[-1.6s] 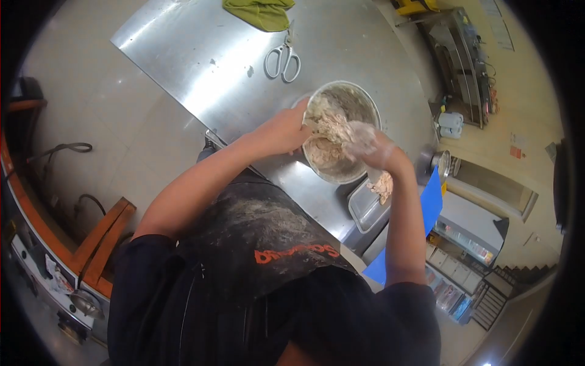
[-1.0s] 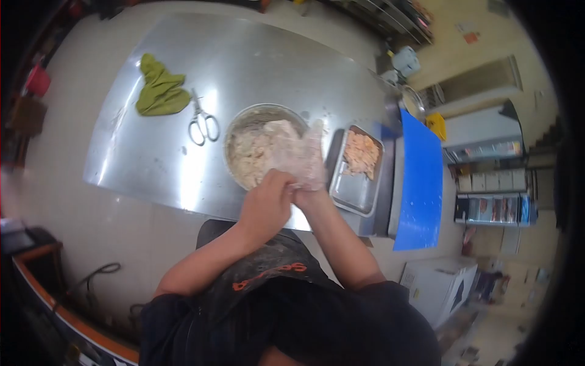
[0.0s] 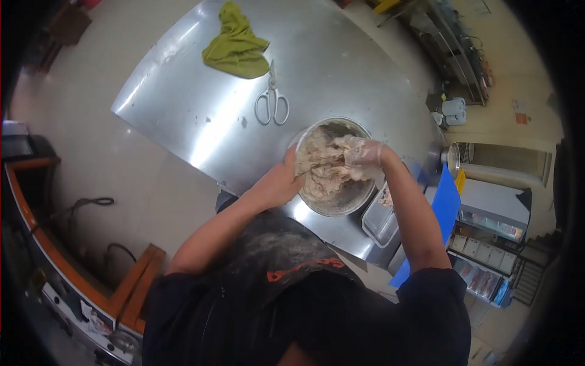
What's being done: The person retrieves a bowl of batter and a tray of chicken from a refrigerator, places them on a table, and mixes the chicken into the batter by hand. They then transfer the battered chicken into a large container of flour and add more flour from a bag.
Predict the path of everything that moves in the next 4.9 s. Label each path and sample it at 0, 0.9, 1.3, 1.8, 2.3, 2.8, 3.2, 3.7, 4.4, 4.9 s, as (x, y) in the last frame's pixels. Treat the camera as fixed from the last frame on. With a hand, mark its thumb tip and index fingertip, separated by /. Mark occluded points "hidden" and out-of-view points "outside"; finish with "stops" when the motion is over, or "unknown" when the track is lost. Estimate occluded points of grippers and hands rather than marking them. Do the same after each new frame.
metal batter bowl: (335, 167) (332, 190) (332, 192) (326, 190) (329, 192) (329, 191) (332, 178) (334, 180) (328, 190) (330, 184)
battered chicken pieces: (324, 167) (321, 187) (319, 193) (316, 195) (324, 179) (323, 179) (350, 192) (319, 183) (318, 195) (321, 185)
left hand: (299, 176)/(293, 144) (298, 184)/(308, 162) (303, 183)/(314, 163) (293, 177)/(309, 159) (295, 179)/(311, 157) (300, 182)/(314, 157) (298, 183)/(306, 150) (302, 183)/(307, 151) (298, 182)/(313, 159) (296, 181)/(310, 154)
right hand: (337, 173)/(324, 150) (315, 206)/(319, 192) (317, 183)/(314, 164) (309, 206)/(313, 190) (292, 190)/(302, 187) (313, 200)/(315, 181) (393, 224)/(390, 198) (335, 214)/(329, 195) (332, 201)/(327, 196) (333, 184)/(329, 159)

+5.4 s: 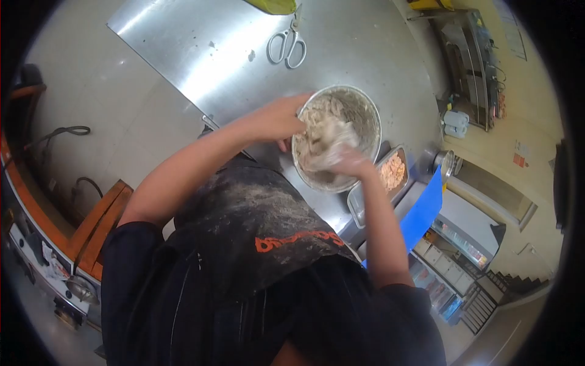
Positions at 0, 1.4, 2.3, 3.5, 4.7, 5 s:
metal batter bowl: (336, 139) (342, 137) (356, 140) (355, 138) (344, 152) (354, 158)
battered chicken pieces: (324, 135) (488, 210) (352, 145) (323, 131) (321, 151) (313, 155)
left hand: (303, 129)/(320, 101) (309, 130)/(320, 101) (375, 240)/(360, 211) (308, 147)/(300, 106) (303, 127)/(314, 94) (312, 135)/(324, 99)
right hand: (319, 155)/(321, 143) (478, 209)/(496, 190) (418, 174)/(406, 140) (338, 109)/(342, 107) (324, 152)/(323, 132) (316, 143)/(316, 133)

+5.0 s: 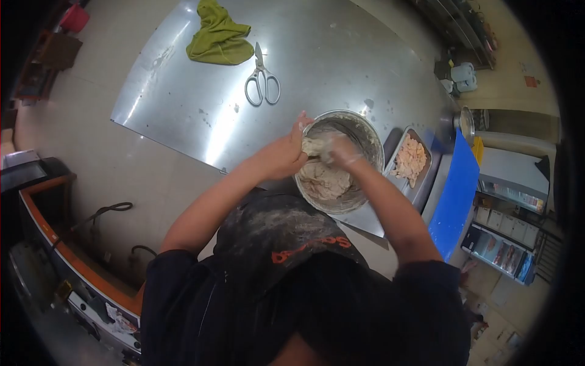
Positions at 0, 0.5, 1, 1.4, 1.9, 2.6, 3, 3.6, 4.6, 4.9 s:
metal batter bowl: (339, 162) (336, 160) (336, 160) (336, 162) (341, 155) (346, 154) (352, 146) stops
battered chicken pieces: (324, 170) (326, 165) (319, 165) (328, 166) (334, 152) (334, 141) (351, 142) (477, 163) (346, 158) (368, 144)
left hand: (304, 155)/(303, 120) (301, 151)/(300, 116) (304, 150)/(303, 122) (301, 148)/(302, 116) (306, 147)/(301, 119) (313, 144)/(313, 117) (317, 142)/(311, 112) (277, 145)/(267, 123) (237, 156)/(230, 147) (274, 102)/(254, 85)
right hand: (322, 159)/(322, 149) (326, 155)/(327, 144) (314, 153)/(312, 134) (336, 179)/(333, 163) (332, 178)/(327, 156) (328, 150)/(329, 142) (389, 151)/(382, 136) (456, 189)/(469, 154) (354, 174)/(355, 146) (337, 204)/(346, 174)

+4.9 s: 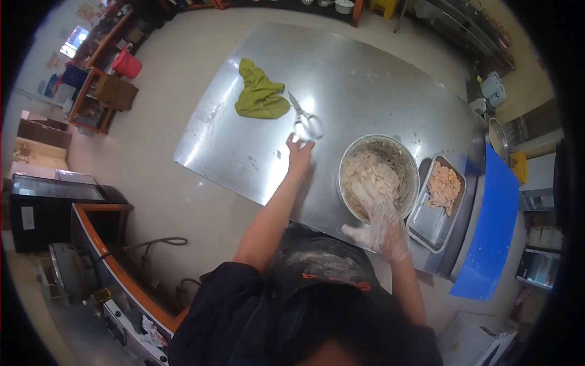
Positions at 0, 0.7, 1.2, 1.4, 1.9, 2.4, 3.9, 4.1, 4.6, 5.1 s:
metal batter bowl: (378, 179) (384, 141) (379, 155) (377, 160) (378, 147) (389, 149) (395, 120) stops
gray-handled scissors: (303, 120) (320, 80) stops
large metal flour container: hidden hidden (311, 241) (293, 258) (260, 312) (251, 278) (297, 192) stops
floury clear plastic glove: hidden hidden hidden hidden hidden hidden (249, 157) (226, 154) (229, 164) (251, 148)
left hand: (310, 147)/(293, 134) (311, 222)/(313, 217) (291, 253)/(288, 251) (267, 282)/(265, 280) (233, 348)/(227, 340) (197, 332)/(186, 308) (249, 158)/(253, 156) (226, 156)/(228, 148) (228, 185)/(238, 177) (252, 161)/(257, 136)
right hand: (360, 229)/(368, 201) (358, 174)/(375, 150) (354, 187)/(364, 168) (362, 182)/(352, 173) (357, 156)/(367, 141) (363, 174)/(379, 145) (367, 123)/(384, 117) (370, 125)/(384, 118) stops

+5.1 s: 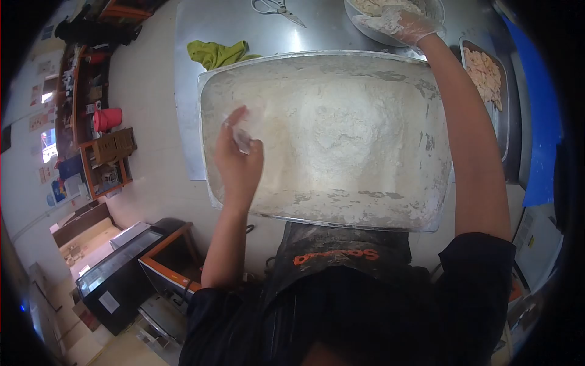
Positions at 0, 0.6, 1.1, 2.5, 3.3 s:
floury clear plastic glove: (244, 130) (286, 135) (247, 128) hidden hidden
left hand: (254, 143)/(242, 113) (279, 157)/(286, 128) (256, 126)/(246, 105) (422, 20)/outside (274, 126)/(256, 114)
right hand: (369, 22)/(375, 7) (380, 10)/outside outside outside (365, 136)/(344, 125)

